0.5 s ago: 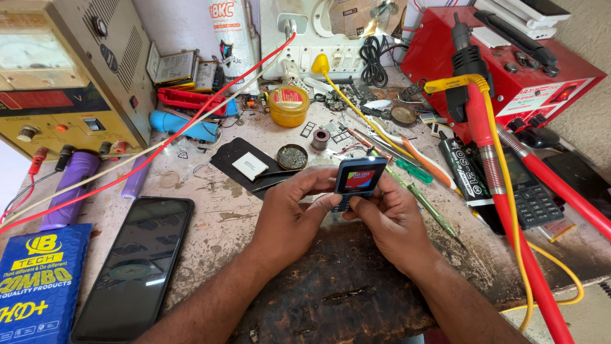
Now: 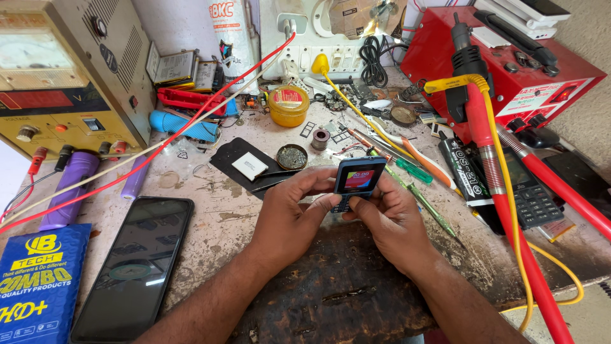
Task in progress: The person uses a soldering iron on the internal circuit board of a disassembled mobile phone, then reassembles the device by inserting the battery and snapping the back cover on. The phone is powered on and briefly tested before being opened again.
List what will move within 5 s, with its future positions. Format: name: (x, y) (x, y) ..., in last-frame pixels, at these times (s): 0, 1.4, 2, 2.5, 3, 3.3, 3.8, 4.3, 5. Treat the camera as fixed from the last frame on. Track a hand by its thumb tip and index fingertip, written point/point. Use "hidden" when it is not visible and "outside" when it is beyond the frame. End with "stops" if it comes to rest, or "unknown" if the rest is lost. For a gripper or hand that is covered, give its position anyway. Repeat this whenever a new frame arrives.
small keypad mobile phone: (357, 184) (295, 161) (313, 176) (317, 188) (316, 189) (316, 190) (323, 186) (321, 180) (325, 182)
red-orange phone battery: hidden hidden (314, 193) (315, 205) (315, 207) (316, 207) (321, 209) (325, 203) (311, 202)
dark metal tweezers: (272, 180) (340, 175) (358, 163) (387, 162) (387, 178) (388, 189) (392, 183) (392, 180) (394, 172)
left hand: (336, 199)/(340, 173) (318, 172)/(292, 159) (302, 167)/(323, 156) (302, 174)/(327, 171) (302, 173)/(322, 170) (303, 171)/(322, 174) (312, 173)/(329, 180) (324, 176)/(327, 176) (331, 188)/(332, 177)
right hand: (353, 199)/(348, 179) (341, 181)/(343, 172) (347, 167)/(348, 170) (360, 169)/(365, 157) (348, 186)/(355, 172) (347, 196)/(348, 186) (349, 194)/(353, 186) (351, 191)/(357, 181) (357, 193)/(360, 179)

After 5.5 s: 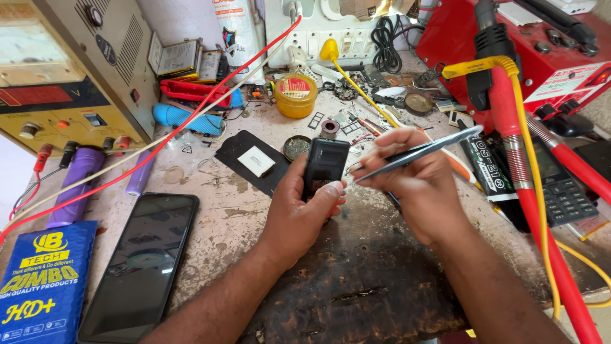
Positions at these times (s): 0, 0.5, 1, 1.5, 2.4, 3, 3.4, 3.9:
small keypad mobile phone: (325, 172) (294, 158) (305, 162) (281, 150) (294, 151) (325, 192) (333, 212) (333, 217)
red-orange phone battery: (316, 191) (315, 184) (370, 166) (399, 177) stops
dark metal tweezers: (416, 153) (335, 220) (328, 222) (328, 222) (328, 222) (430, 138) (403, 137) hidden
left hand: (337, 184)/(336, 168) (316, 166)/(299, 140) (312, 159)/(313, 143) (279, 139)/(285, 131) (270, 140)/(291, 125) (322, 188)/(300, 139) (341, 201)/(310, 162) (344, 201)/(306, 182)
right hand: (372, 167)/(380, 149) (342, 225)/(323, 193) (371, 157)/(364, 149) (394, 162)/(394, 157) (328, 191)/(329, 177) (436, 155)/(441, 152) (418, 159)/(423, 151) (404, 156)/(407, 146)

